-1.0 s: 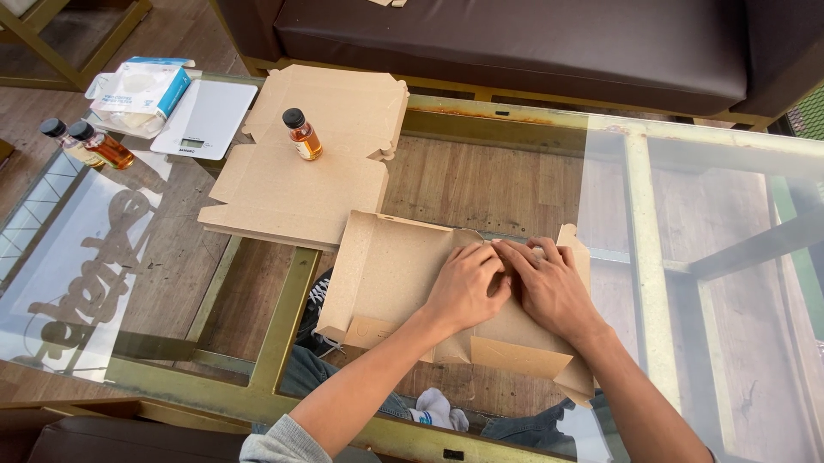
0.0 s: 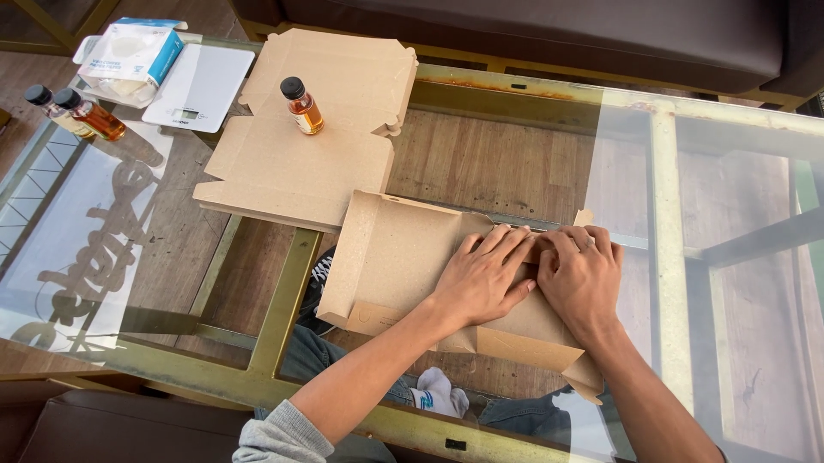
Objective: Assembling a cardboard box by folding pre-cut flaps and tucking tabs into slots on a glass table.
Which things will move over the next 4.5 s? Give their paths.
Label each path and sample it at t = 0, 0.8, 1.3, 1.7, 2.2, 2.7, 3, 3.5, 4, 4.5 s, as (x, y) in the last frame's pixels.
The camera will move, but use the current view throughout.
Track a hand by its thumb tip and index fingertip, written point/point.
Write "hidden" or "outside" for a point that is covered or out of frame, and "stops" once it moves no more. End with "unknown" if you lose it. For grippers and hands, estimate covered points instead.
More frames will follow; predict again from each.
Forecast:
left hand: (528, 286)/(531, 241) (531, 287)/(530, 243) (530, 283)/(529, 239) (528, 282)/(521, 238) (524, 275)/(519, 233) (521, 276)/(518, 235) (521, 275)/(518, 235) (522, 275)/(520, 234) (521, 275)/(518, 234) (521, 267)/(509, 233)
right hand: (560, 253)/(547, 238) (560, 249)/(555, 239) (541, 242)/(531, 233) (539, 247)/(530, 239) (537, 243)/(530, 233) (532, 246)/(529, 231) (533, 243)/(536, 230) (534, 246)/(537, 232) (534, 251)/(532, 228) (528, 248)/(533, 225)

